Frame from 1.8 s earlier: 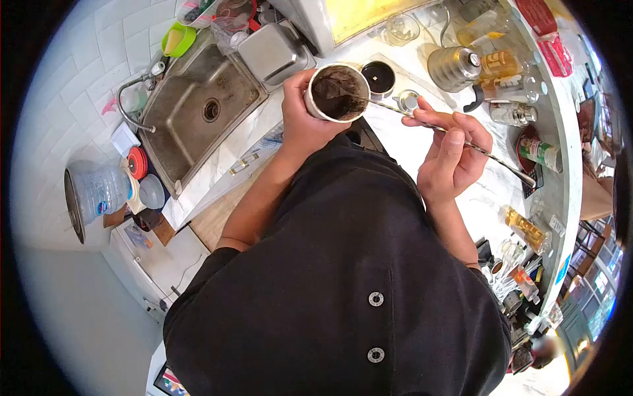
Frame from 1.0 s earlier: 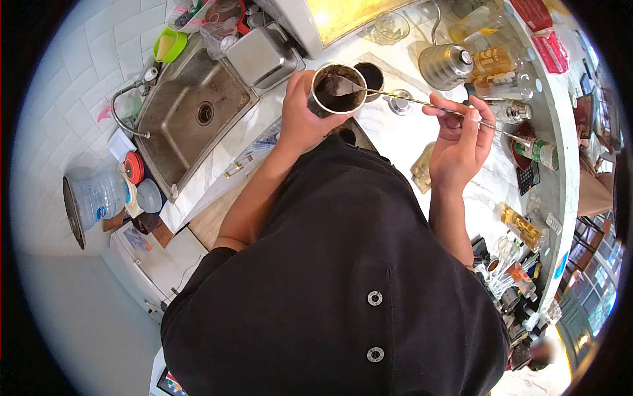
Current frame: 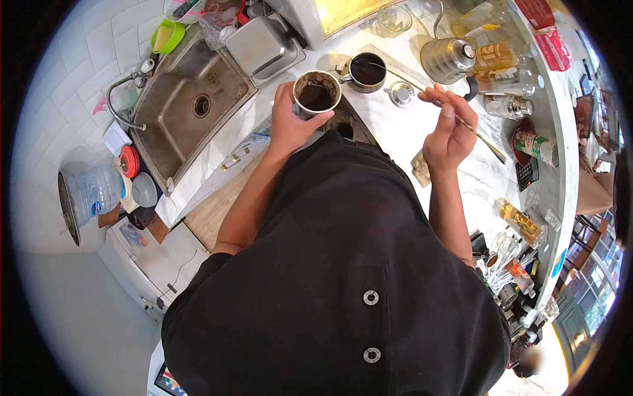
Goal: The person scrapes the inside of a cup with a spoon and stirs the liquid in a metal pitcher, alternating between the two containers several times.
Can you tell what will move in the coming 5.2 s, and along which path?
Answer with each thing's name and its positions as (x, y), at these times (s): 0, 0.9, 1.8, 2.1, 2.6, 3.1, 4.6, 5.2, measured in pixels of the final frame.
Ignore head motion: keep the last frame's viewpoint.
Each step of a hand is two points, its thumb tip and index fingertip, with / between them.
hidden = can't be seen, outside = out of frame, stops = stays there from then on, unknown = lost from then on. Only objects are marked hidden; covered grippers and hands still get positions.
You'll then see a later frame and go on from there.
paper cup of coffee grounds: (316, 95) (326, 100) (333, 98) (332, 94) (318, 95) (318, 96) (354, 29) (358, 36)
long metal bar spoon: (433, 100) (417, 128) (423, 105) (433, 98) (434, 95) (427, 95) (430, 104) (431, 99)
left hand: (330, 114)/(310, 87) (343, 114)/(313, 76) (344, 113)/(322, 77) (344, 110)/(323, 77) (332, 110)/(312, 85) (329, 109)/(308, 86) (368, 49)/(351, 23) (368, 55)/(356, 31)
right hand: (443, 106)/(444, 92) (423, 128)/(419, 109) (454, 103)/(450, 89) (478, 103)/(472, 89) (432, 94)/(430, 79) (422, 93)/(423, 81) (426, 99)/(424, 89) (422, 93)/(423, 82)

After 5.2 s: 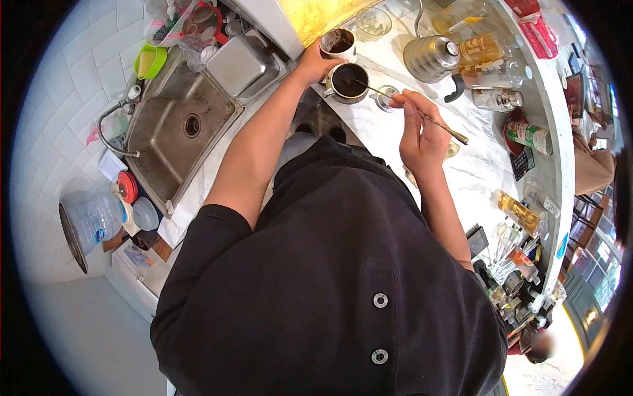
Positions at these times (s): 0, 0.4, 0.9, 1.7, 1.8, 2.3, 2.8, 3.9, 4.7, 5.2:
long metal bar spoon: (413, 109) (416, 104) (416, 104) (412, 111) (406, 115) (300, 147) (175, 207) (152, 224) stops
metal phin coffee filter: (349, 82) (349, 82) (349, 82) (350, 94) (344, 101) (253, 150) (172, 210) (150, 228) stops
small metal pitcher: hidden hidden hidden (336, 98) (331, 104) (263, 145) (193, 197) (172, 213) (172, 213) hidden
left hand: (350, 64)/(336, 39) (350, 68)/(331, 40) (346, 69)/(331, 42) (332, 106)/(334, 112) (327, 112)/(331, 118) (261, 153)/(266, 158) (195, 204)/(201, 205) (171, 216)/(173, 215) (179, 218)/(187, 221) (179, 218)/(188, 221)
right hand: (404, 104)/(404, 92) (408, 101)/(407, 89) (407, 100)/(406, 89) (407, 108)/(403, 95) (400, 110)/(395, 98) (291, 145)/(282, 133) (172, 208)/(166, 201) (152, 224)/(146, 220) (156, 224)/(148, 224) (156, 225)/(150, 224)

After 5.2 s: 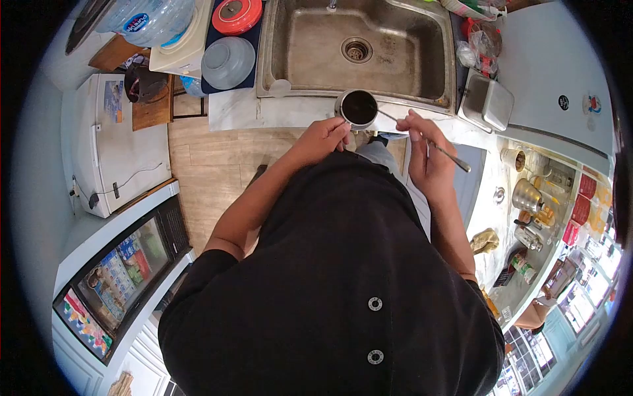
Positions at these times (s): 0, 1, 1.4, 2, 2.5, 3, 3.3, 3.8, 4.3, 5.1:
long metal bar spoon: (419, 135) (415, 135) (415, 125) (413, 119) (431, 125) (425, 132) (429, 132) (411, 124) (411, 115) (405, 99)
left hand: (348, 127)/(345, 139) (345, 126)/(338, 136) (345, 126)/(338, 137) (342, 125)/(335, 134) (340, 124)/(334, 133) (341, 125)/(334, 134) (340, 125)/(333, 131) (339, 123)/(335, 130) stops
right hand: (407, 130)/(408, 120) (404, 132)/(399, 113) (402, 124)/(397, 107) (404, 116)/(397, 100) (441, 124)/(434, 105) (421, 129)/(419, 110) (427, 130)/(427, 111) (401, 121)/(398, 103) (404, 113)/(401, 96) (388, 97)/(386, 89)

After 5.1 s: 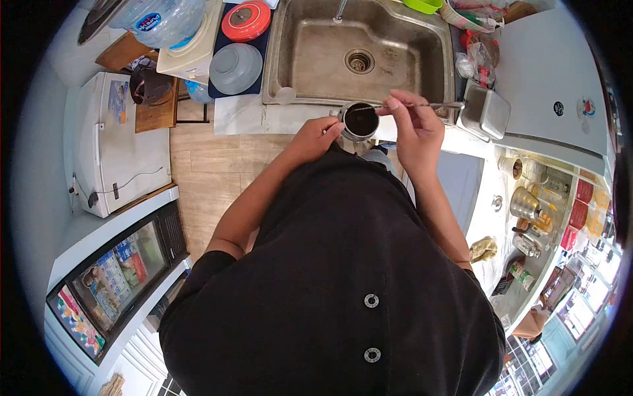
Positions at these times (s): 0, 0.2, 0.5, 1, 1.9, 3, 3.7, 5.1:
long metal bar spoon: (408, 106) (415, 111) (401, 129) (415, 122) (402, 118) (411, 127) (405, 130) (446, 96)
metal phin coffee filter: (360, 121) (359, 121) (359, 120) (357, 122) (360, 119) (359, 119) (361, 121) (367, 87)
left hand: (341, 126)/(335, 134) (342, 126)/(335, 134) (341, 127)/(336, 135) (341, 127)/(334, 136) (341, 124)/(337, 133) (341, 125)/(335, 134) (340, 125)/(335, 134) (337, 84)/(330, 100)
right hand: (391, 103)/(390, 97) (409, 108)/(410, 99) (382, 131)/(382, 120) (412, 117)/(411, 113) (384, 119)/(390, 115) (406, 120)/(413, 114) (390, 128)/(394, 121) (443, 90)/(452, 78)

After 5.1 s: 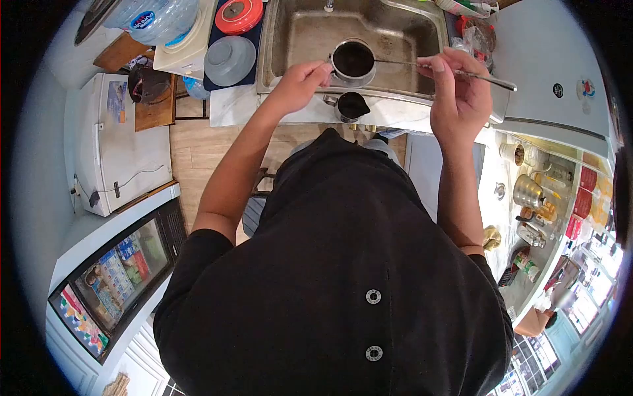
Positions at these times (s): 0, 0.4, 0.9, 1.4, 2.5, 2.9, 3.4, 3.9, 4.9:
long metal bar spoon: (435, 68) (429, 66) (435, 75) (434, 117) (414, 114) (415, 101) (407, 85) (298, 83) (212, 78)
metal phin coffee filter: (353, 62) (357, 47) (352, 52) (358, 98) (356, 99) (357, 96) (348, 92) (251, 95) (158, 102)
small metal pitcher: (350, 107) (350, 107) (350, 107) (350, 107) (350, 107) (350, 107) (332, 97) (257, 103) (207, 108)
left hand: (327, 67)/(321, 84) (333, 52)/(329, 67) (327, 59)/(323, 74) (332, 105)/(328, 119) (335, 106)/(329, 118) (317, 92)/(321, 91) (321, 100)/(321, 109) (261, 106)/(263, 112) (197, 112)/(198, 111)
right hand: (432, 61)/(440, 50) (423, 60)/(429, 50) (433, 71)/(439, 60) (436, 114)/(439, 104) (406, 111)/(406, 96) (407, 99)/(403, 85) (397, 86)/(393, 76) (297, 80)/(296, 72) (208, 82)/(203, 75)

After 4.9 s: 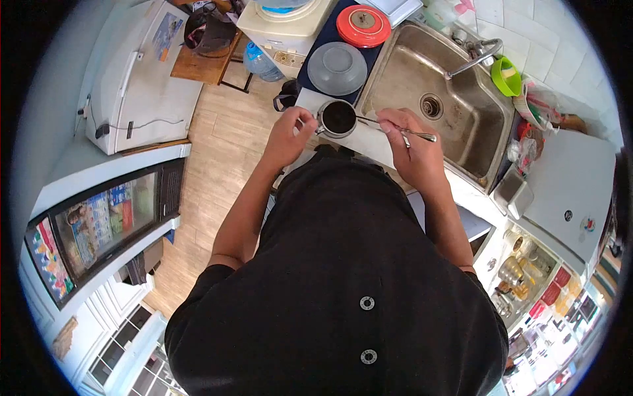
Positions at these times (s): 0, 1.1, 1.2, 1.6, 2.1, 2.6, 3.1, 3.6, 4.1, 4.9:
long metal bar spoon: (393, 127) (382, 121) (385, 122) (388, 122) (389, 125) (388, 122) (382, 117) (380, 125) (388, 123) (392, 126)
left hand: (311, 118)/(308, 116) (324, 127)/(323, 133) (324, 128)/(322, 134) (324, 128)/(325, 134) (323, 133)/(325, 140) (324, 128)/(324, 137) stops
right hand: (384, 126)/(383, 116) (373, 121)/(364, 109) (374, 124)/(363, 110) (375, 125)/(365, 111) (377, 128)/(367, 111) (374, 124)/(361, 110) (374, 120)/(360, 106) (370, 123)/(356, 111) (376, 129)/(363, 111) (383, 131)/(368, 114)

